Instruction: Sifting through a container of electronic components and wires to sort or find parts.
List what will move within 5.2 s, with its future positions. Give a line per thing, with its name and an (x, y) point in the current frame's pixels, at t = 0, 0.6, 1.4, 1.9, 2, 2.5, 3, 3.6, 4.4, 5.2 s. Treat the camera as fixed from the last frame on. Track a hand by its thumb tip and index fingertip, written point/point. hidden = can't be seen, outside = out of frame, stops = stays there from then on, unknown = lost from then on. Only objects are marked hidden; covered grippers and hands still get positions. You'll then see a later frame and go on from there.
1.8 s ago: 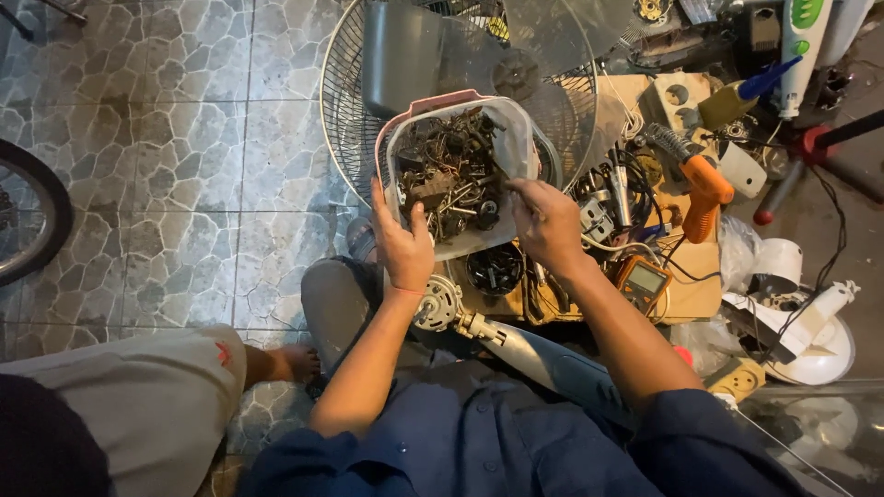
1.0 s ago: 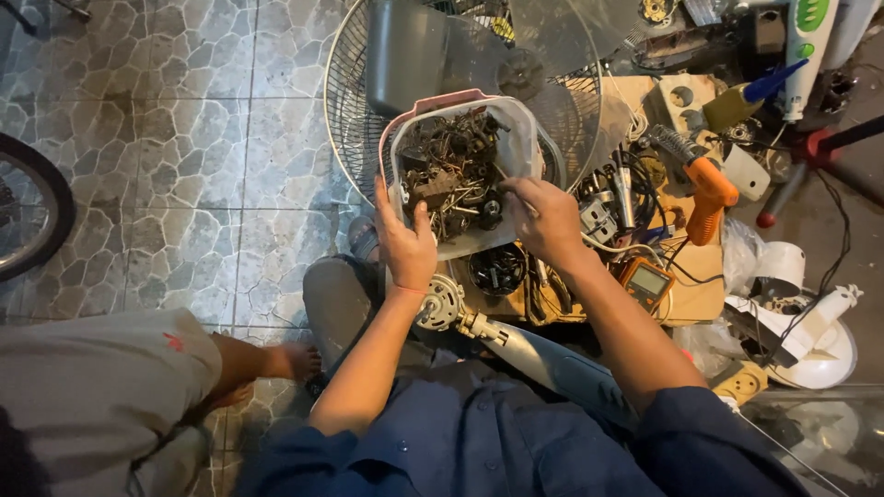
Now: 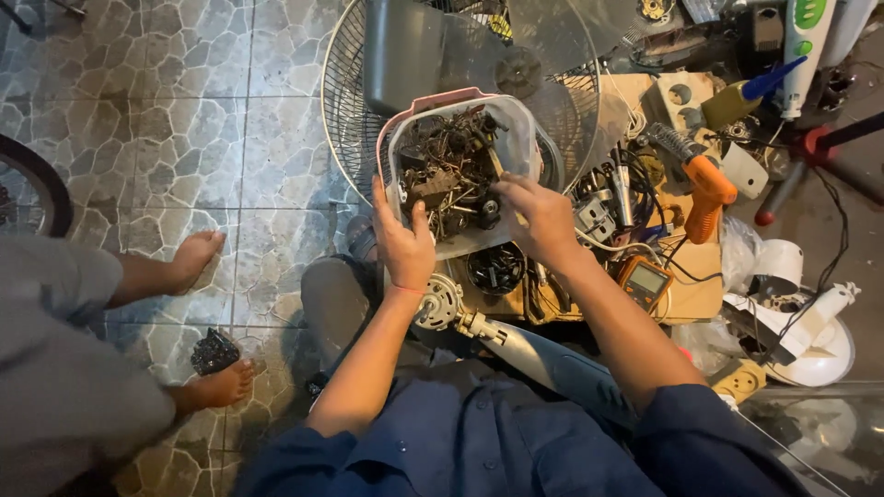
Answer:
metal tweezers: (501, 177) (504, 181) (514, 197) (513, 204) (516, 208) (523, 190) (503, 202) (522, 182) (524, 189) (497, 202)
right hand: (506, 197)/(494, 186) (507, 197)/(493, 187) (512, 203)/(504, 199) (515, 211)/(501, 204) (514, 215)/(500, 208) (526, 199)/(513, 198) (506, 212)/(500, 206) (532, 191)/(521, 184) (522, 190)/(509, 182) (500, 211)/(490, 203)

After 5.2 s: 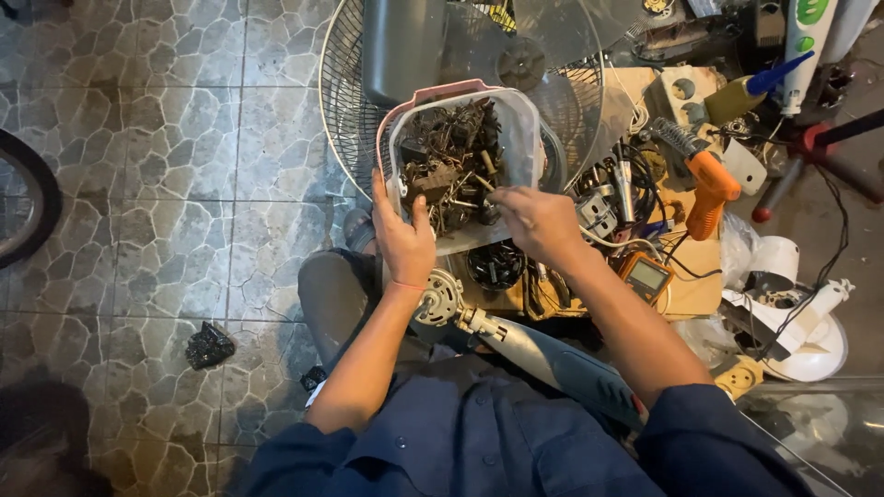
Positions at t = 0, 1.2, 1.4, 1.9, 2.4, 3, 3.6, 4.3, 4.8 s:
metal tweezers: (500, 196) (503, 174) (519, 173) (523, 176) (516, 165) (507, 146) (543, 195) (510, 205) (499, 201)
right hand: (503, 205)/(492, 197) (513, 210)/(500, 194) (524, 187)/(507, 179) (524, 187)/(510, 181) (517, 176)/(506, 167) (511, 165)/(501, 156) (544, 202)/(526, 193) (510, 217)/(498, 210) (504, 220)/(494, 211)

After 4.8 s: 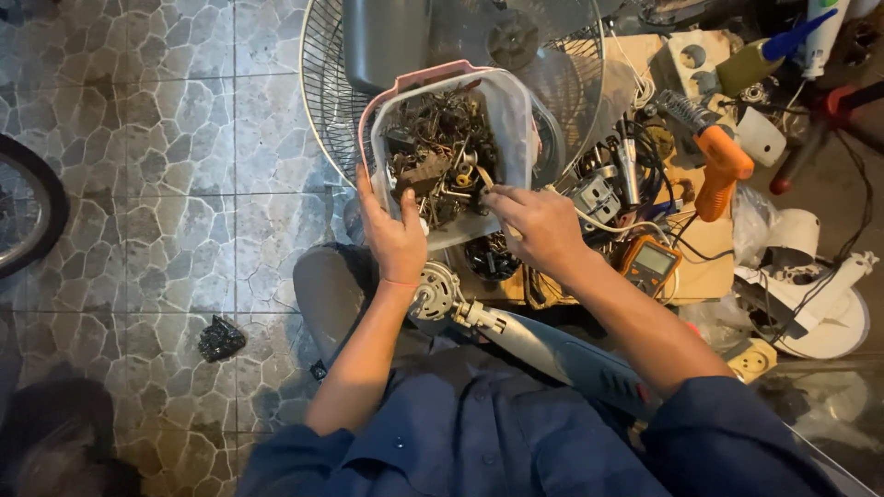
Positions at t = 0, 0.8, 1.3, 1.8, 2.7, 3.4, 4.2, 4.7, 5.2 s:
metal tweezers: (493, 192) (541, 158) (508, 157) (527, 139) (525, 181) (499, 163) (533, 140) (503, 184) (528, 141)
right hand: (500, 212)/(488, 204) (541, 163)/(524, 160) (520, 185)/(502, 173) (534, 146)/(515, 140) (522, 186)/(510, 183) (512, 196)/(496, 184) (544, 154)/(529, 149) (508, 191)/(495, 188) (530, 152)/(516, 149)

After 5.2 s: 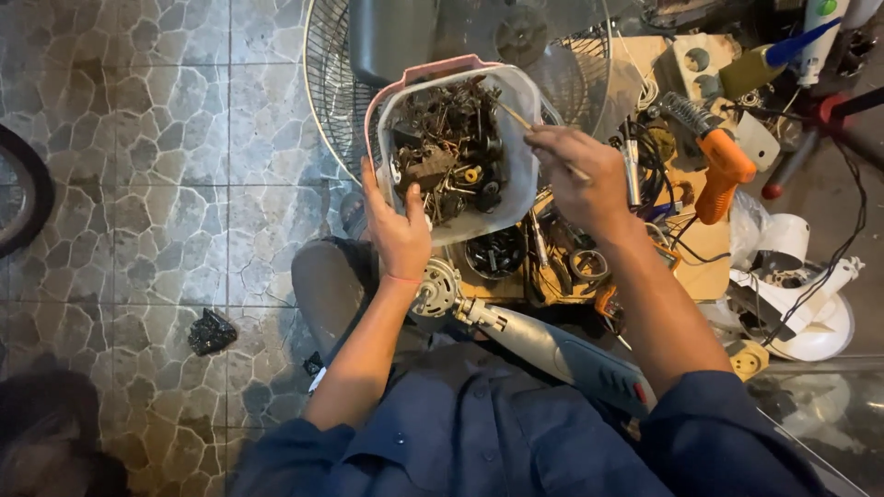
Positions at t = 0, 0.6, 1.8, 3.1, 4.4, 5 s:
metal tweezers: (536, 135) (516, 164) (522, 187) (542, 147) (541, 137) (529, 184)
right hand: (537, 147)/(523, 143) (521, 179)/(511, 178) (519, 192)/(516, 195) (542, 156)/(527, 156) (544, 147)/(530, 145) (533, 195)/(518, 195)

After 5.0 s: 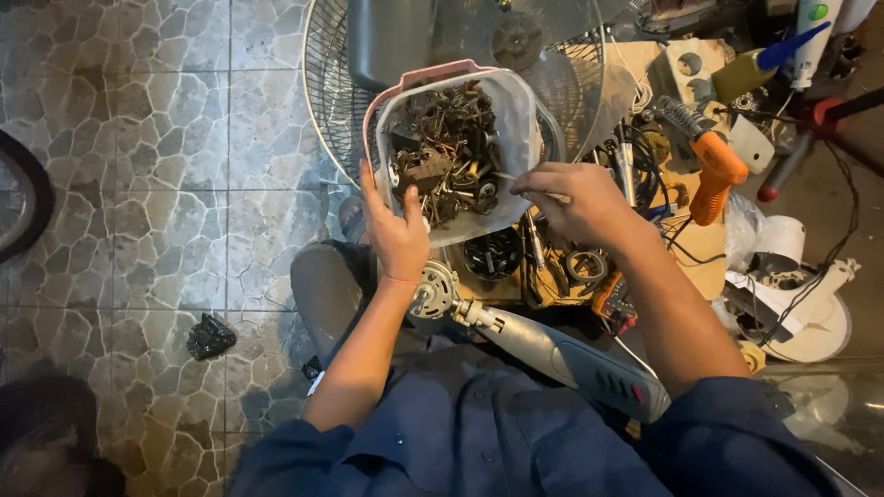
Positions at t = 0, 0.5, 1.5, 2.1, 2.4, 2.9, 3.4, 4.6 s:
metal tweezers: (528, 185) (522, 169) (516, 175) (542, 116) (523, 182) (530, 147) (538, 125) (520, 207)
right hand: (531, 196)/(517, 196) (525, 180)/(513, 182) (518, 183)/(506, 183) (551, 131)/(535, 112) (529, 184)/(516, 185) (539, 154)/(526, 159) (536, 133)/(526, 130) (515, 212)/(504, 205)

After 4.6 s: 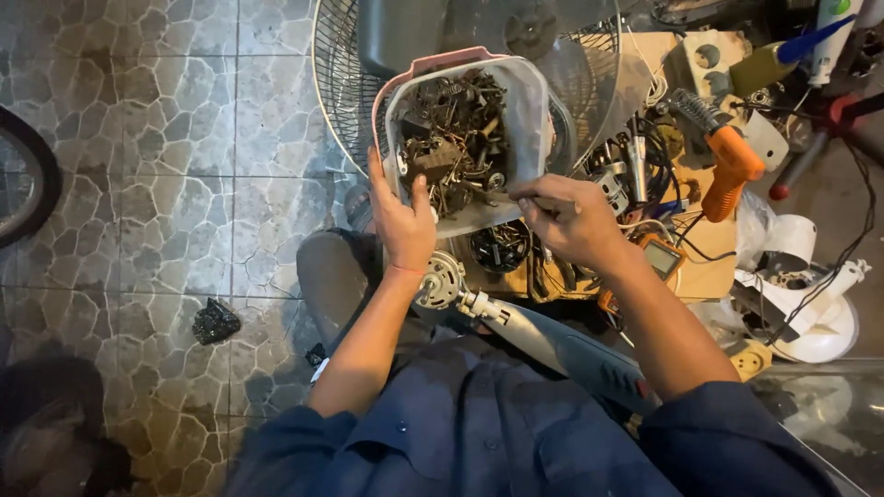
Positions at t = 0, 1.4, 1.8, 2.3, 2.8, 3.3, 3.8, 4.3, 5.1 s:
metal tweezers: (528, 199) (537, 154) (527, 199) (519, 205) (532, 176) (582, 129) (510, 194) (553, 126) (513, 192)
right hand: (522, 204)/(511, 197) (543, 161)/(538, 163) (535, 203)/(524, 206) (530, 223)/(512, 222) (558, 205)/(539, 197) (572, 136)/(559, 130) (508, 202)/(502, 198) (558, 141)/(548, 131) (518, 197)/(509, 196)

